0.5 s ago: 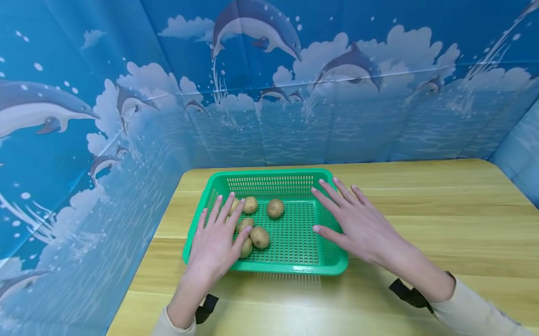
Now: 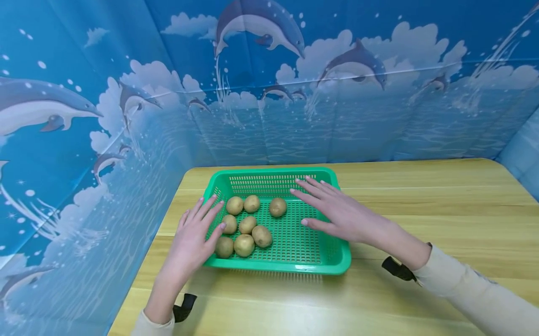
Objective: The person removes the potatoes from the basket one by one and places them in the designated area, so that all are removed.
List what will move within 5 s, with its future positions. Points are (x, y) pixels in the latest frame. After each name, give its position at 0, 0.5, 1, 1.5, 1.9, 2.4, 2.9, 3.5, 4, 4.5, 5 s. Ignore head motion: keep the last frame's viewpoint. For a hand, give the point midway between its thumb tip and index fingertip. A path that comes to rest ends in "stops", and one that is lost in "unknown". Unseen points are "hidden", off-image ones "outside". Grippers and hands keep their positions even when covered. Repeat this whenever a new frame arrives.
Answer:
brown potato: (278, 207) (278, 207) (278, 207) (278, 207) (278, 207) (276, 206) (278, 207) (277, 205) (280, 201) (285, 201) (293, 202)
left hand: (233, 214) (221, 217) (217, 221) stops
right hand: (305, 207) (292, 198) (285, 193) (281, 199) (282, 203) (283, 206) (284, 208) (283, 206) (286, 204) (292, 204) (300, 205)

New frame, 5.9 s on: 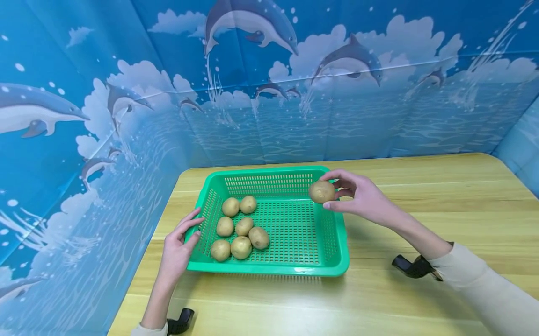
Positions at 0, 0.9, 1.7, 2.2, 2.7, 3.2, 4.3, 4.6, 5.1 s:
brown potato: (322, 192) (356, 189) (363, 195) (363, 199) stops
right hand: (331, 193) (364, 190) (371, 195) (369, 199) (370, 200) (370, 201) (374, 194) (372, 191) (362, 188)

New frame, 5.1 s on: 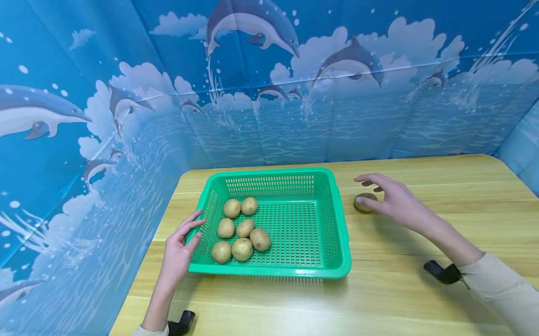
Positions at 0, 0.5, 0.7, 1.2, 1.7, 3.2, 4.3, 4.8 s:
right hand: (363, 189) (350, 190) (343, 193) (325, 205) (311, 211) (257, 191) (255, 206) (255, 208)

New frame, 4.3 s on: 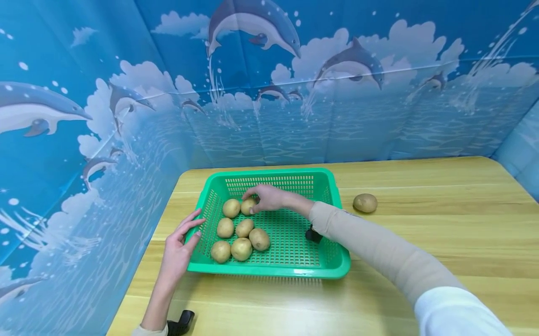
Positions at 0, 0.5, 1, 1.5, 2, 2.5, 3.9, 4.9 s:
pale yellow potato: (248, 206) (248, 206) (250, 208) (251, 207) (251, 203) (253, 201) (255, 187) (284, 181)
right hand: (254, 206) (255, 208) (255, 210) (257, 208) (257, 204) (258, 203) (262, 189) (292, 182)

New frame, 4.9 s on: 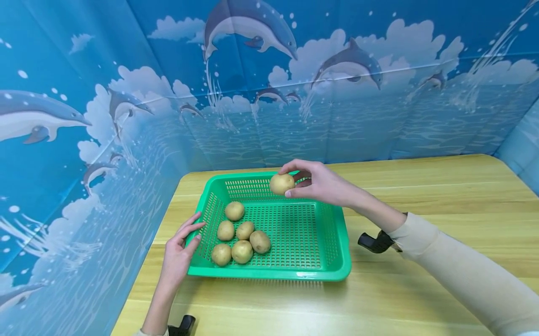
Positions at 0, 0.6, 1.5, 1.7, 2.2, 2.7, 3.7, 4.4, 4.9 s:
pale yellow potato: (282, 184) (309, 182) (348, 187) (356, 187) (374, 191) (388, 194) (392, 202) (390, 205) (389, 205)
right hand: (290, 185) (318, 182) (357, 186) (365, 187) (383, 189) (396, 193) (400, 201) stops

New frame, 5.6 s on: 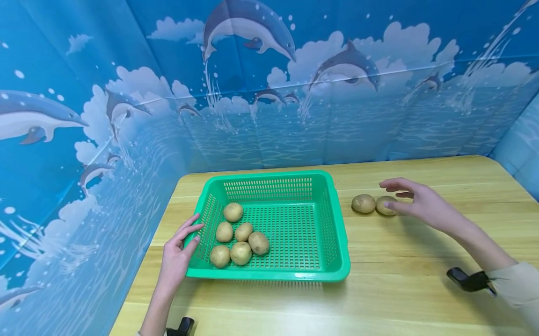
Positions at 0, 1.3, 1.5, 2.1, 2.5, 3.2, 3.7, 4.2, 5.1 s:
right hand: (389, 194) (326, 207) (317, 212) (298, 224) (284, 226) (254, 223) (251, 226) (249, 232) (248, 231)

